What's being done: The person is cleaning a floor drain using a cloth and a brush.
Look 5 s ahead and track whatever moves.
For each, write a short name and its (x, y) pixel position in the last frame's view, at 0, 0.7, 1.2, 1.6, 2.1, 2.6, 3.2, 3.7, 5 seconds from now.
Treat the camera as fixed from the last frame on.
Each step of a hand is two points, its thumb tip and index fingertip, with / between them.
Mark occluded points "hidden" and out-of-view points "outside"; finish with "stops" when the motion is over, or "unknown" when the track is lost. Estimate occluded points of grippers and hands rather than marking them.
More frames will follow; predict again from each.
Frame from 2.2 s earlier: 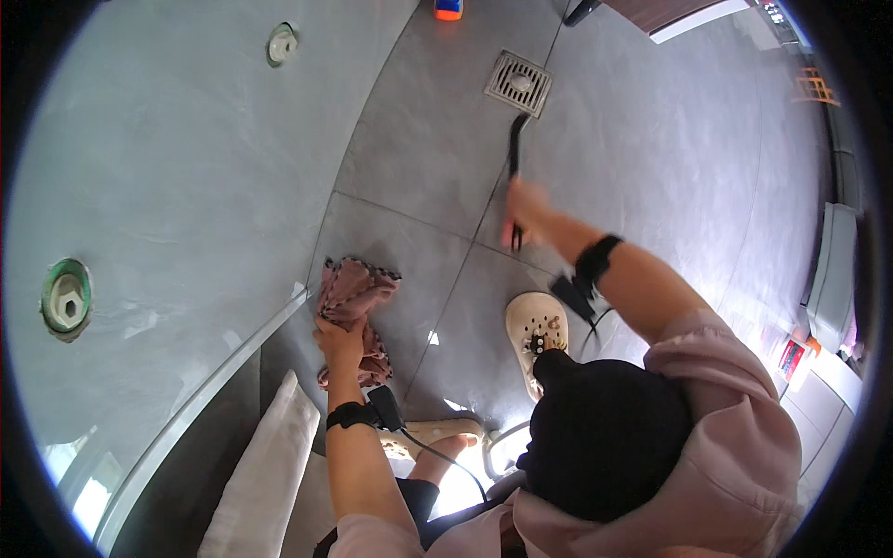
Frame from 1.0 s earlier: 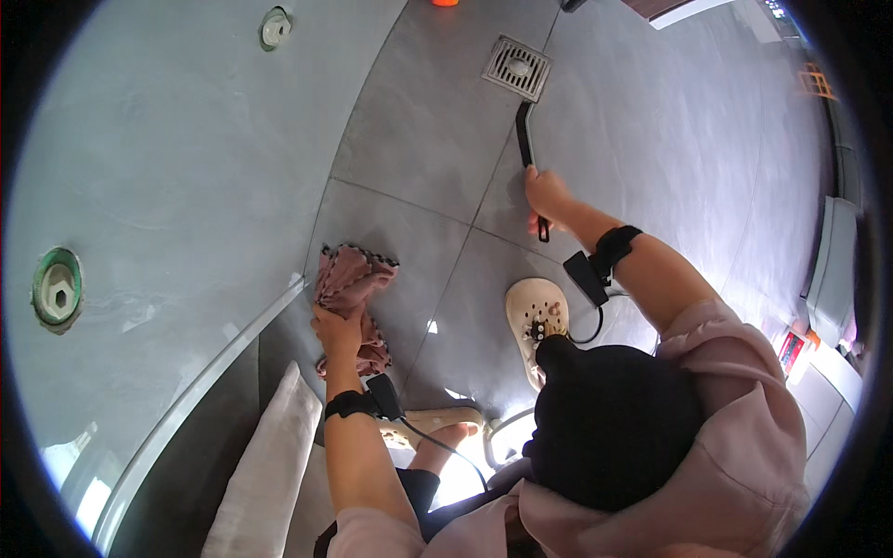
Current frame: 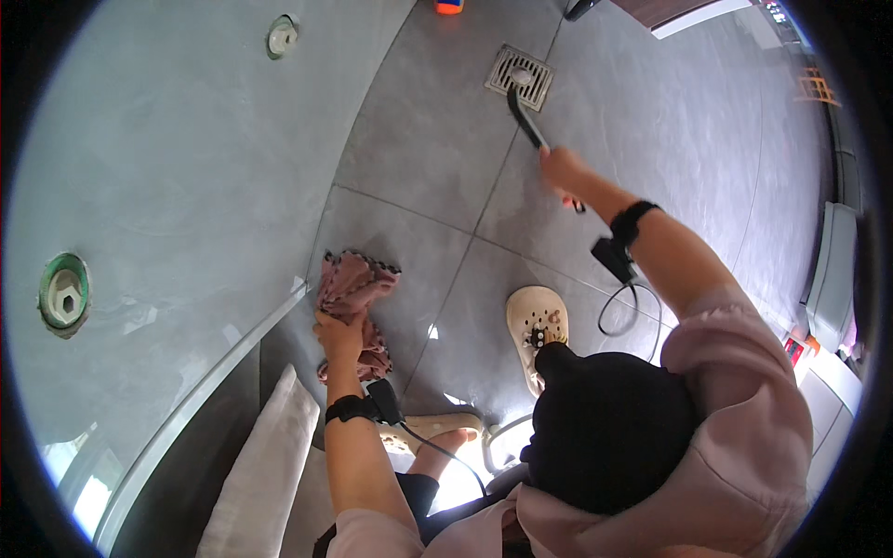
black and gray crevice brush: (540, 142) (534, 192) (567, 204) (554, 199) (577, 197) (611, 242) (625, 260) (627, 258) (622, 199)
pink cloth with checkered trim: (356, 304) (356, 306) (404, 299) (467, 187) (402, 297) (565, 268) (583, 213) (432, 117) (417, 75)
left hand: (363, 307)/(316, 304) (363, 305)/(316, 305) (422, 320)/(385, 314) (461, 198)/(441, 177) (390, 301)/(363, 297) (400, 252)/(389, 236) (532, 267)/(537, 247) (415, 178)/(414, 148) (426, 138)/(411, 109)
right hand: (538, 152)/(553, 179) (540, 188)/(554, 204) (565, 207)/(574, 221) (573, 205)/(579, 222) (579, 201)/(583, 217) (613, 244)/(613, 254) (623, 258)/(622, 271) (627, 257)/(627, 272) (630, 200)/(622, 219)

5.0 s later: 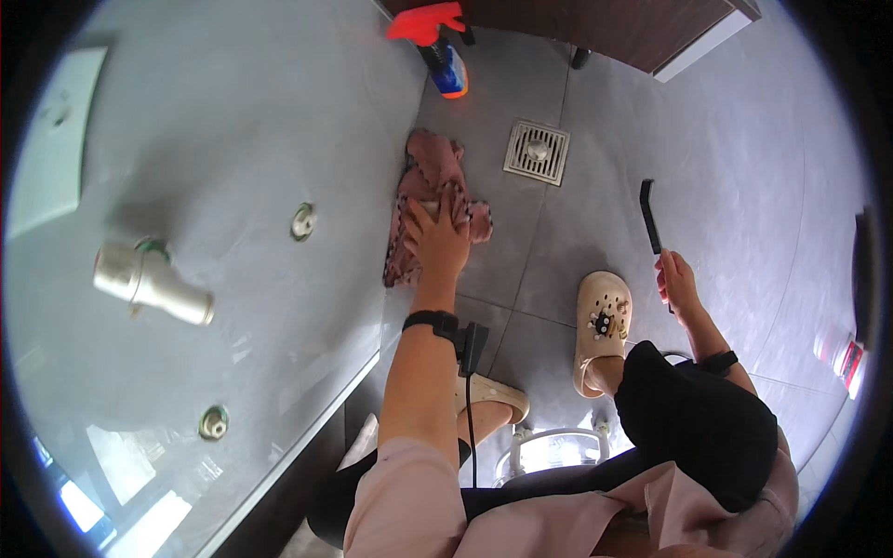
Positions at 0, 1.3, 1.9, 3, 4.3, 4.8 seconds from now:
black and gray crevice brush: (657, 247) (648, 248) (625, 242) (576, 264) (575, 259) (550, 258)
pink cloth with checkered trim: (433, 202) (451, 267) (463, 237) (440, 287) (446, 285) (439, 287)
left hand: (466, 219)/(449, 192) (469, 276)/(452, 254) (481, 242)/(463, 221) (473, 305)/(445, 298) (478, 298)/(448, 300) (474, 305)/(447, 297)
right hand: (664, 248)/(659, 266) (648, 248)/(648, 260) (629, 244)/(632, 249) (600, 262)/(602, 257) (587, 236)/(597, 220) (572, 253)/(573, 247)

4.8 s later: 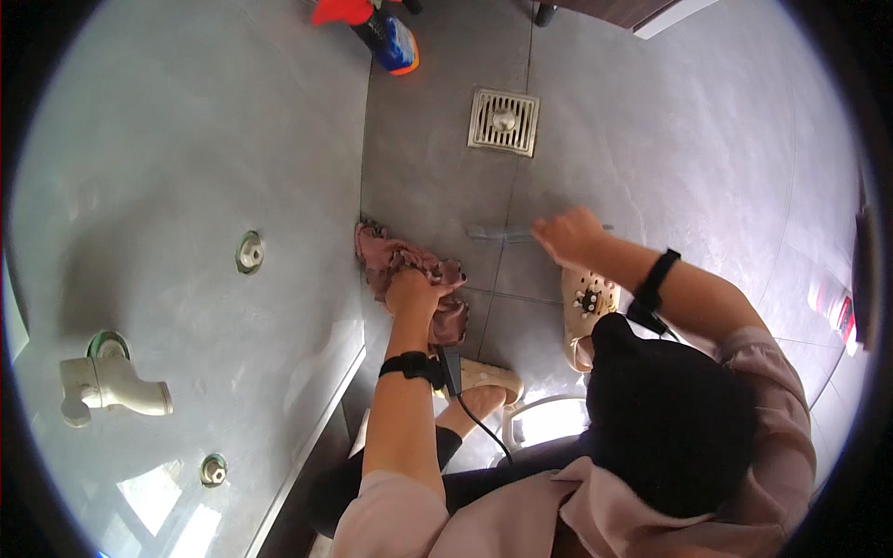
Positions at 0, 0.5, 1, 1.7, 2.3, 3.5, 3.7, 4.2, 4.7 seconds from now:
black and gray crevice brush: (527, 233) (502, 214) (572, 172) (610, 167) (588, 182) (589, 181) (590, 181) (585, 180) (592, 176)
pink cloth with checkered trim: (413, 273) (417, 275) (415, 213) (441, 171) (410, 225) stops
square slotted metal drain grate: (504, 121) (504, 121) (504, 121) (504, 121) (504, 121) (505, 121) (506, 121) (503, 120) (506, 170)
left hand: (452, 288)/(423, 282) (457, 285)/(429, 286) (444, 169)/(410, 159) (451, 142)/(420, 122) (509, 156)/(498, 124) (506, 135)/(495, 104) (514, 132)/(492, 106) (502, 127)/(493, 109) (528, 195)/(514, 170)
right hand: (551, 226)/(551, 219) (530, 217)/(521, 197) (580, 178)/(589, 176) (615, 170)/(619, 175) (594, 186)/(599, 189) stops

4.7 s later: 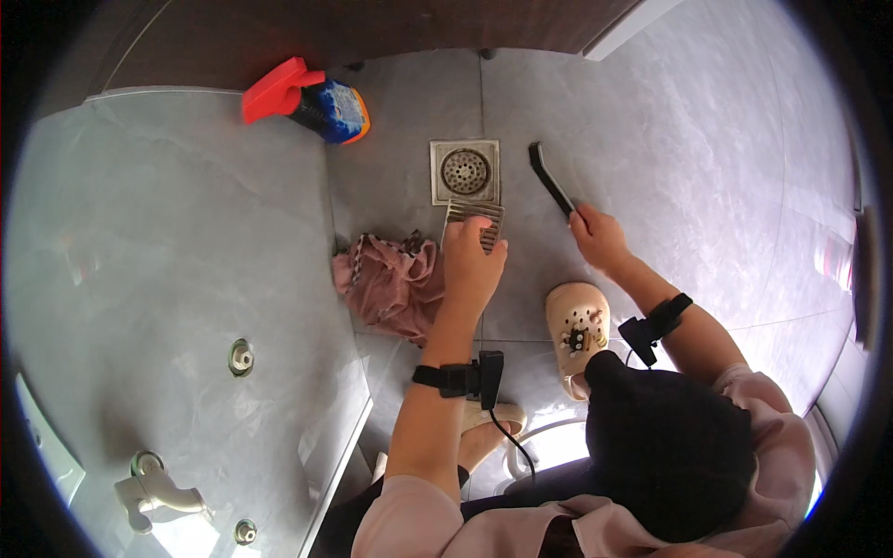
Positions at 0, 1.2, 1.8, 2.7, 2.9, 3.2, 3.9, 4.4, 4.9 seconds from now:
black and gray crevice brush: (568, 206) (571, 206) (567, 206) (601, 224) (607, 233) stops
square slotted metal drain grate: (473, 226) (495, 255) stops
round perforated metal drain strainer: (465, 172) (471, 170) (473, 175) (539, 228) (539, 238) (543, 238) (528, 225) (504, 228) (507, 258)
left hand: (502, 241)/(484, 218) (457, 191)/(447, 163) (460, 185)/(451, 170) (533, 249)/(529, 239) (540, 269)/(537, 261) (536, 274)/(534, 264) (528, 243)/(529, 242) (502, 246)/(502, 243) (478, 270)/(486, 260)
right hand: (572, 212)/(578, 216) (576, 211)/(581, 215) (572, 210)/(578, 215) (605, 228)/(608, 234) (612, 239)/(614, 243) stops

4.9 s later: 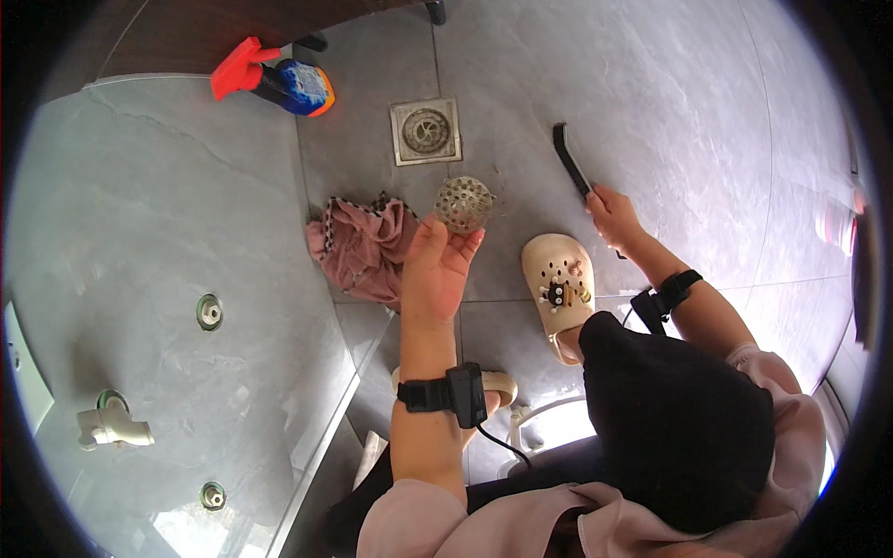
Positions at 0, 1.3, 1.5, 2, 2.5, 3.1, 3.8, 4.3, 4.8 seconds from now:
black and gray crevice brush: (585, 188) (586, 174) (590, 173) (586, 171) (575, 164) (471, 120) (466, 121) (464, 140) (469, 134)
square slotted metal drain grate: (458, 207) (458, 207) (470, 221) (471, 264) stops
round perforated metal drain strainer: (463, 204) (509, 227) stops
left hand: (437, 219)/(445, 210) (456, 216)/(432, 198) (459, 221)/(445, 213) (460, 259)/(451, 261) (406, 251)/(379, 215) (390, 250)/(377, 214) stops
right hand: (589, 192)/(593, 204) (587, 184)/(599, 181) (591, 182)/(601, 175) (591, 177)/(602, 171) (584, 177)/(587, 167) (500, 145)/(491, 131) (501, 137)/(496, 135) (499, 134)/(494, 132) (492, 121)/(484, 122)

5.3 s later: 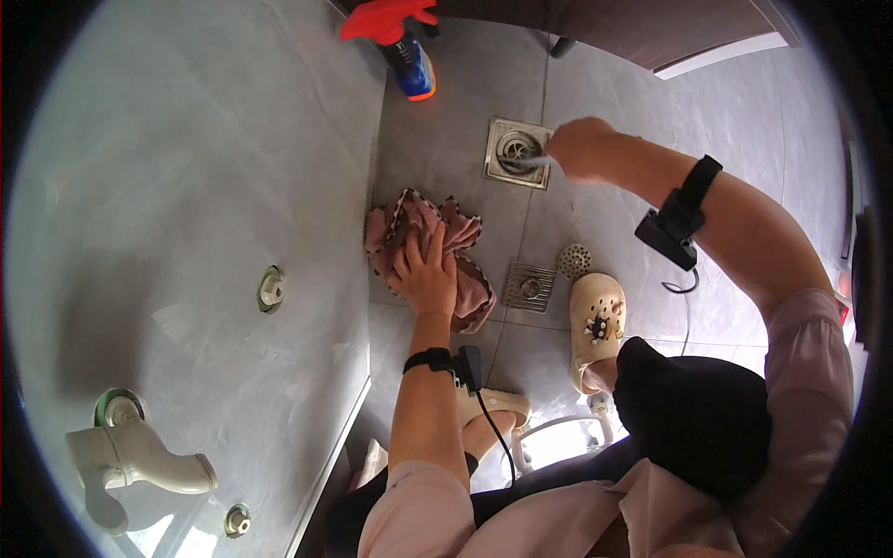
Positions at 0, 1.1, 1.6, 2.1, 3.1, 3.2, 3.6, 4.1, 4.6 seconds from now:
black and gray crevice brush: (546, 160) (543, 131) (543, 132) (545, 142) (541, 165) (547, 164) (549, 140) (557, 159) (542, 155)
right hand: (579, 159)/(576, 155) (585, 154)/(575, 148) (581, 162)/(572, 151) (578, 149)/(575, 144) (570, 151)/(565, 149) (573, 149)/(568, 147) (579, 142)/(572, 135) (577, 149)/(573, 144) (581, 164)/(574, 158)

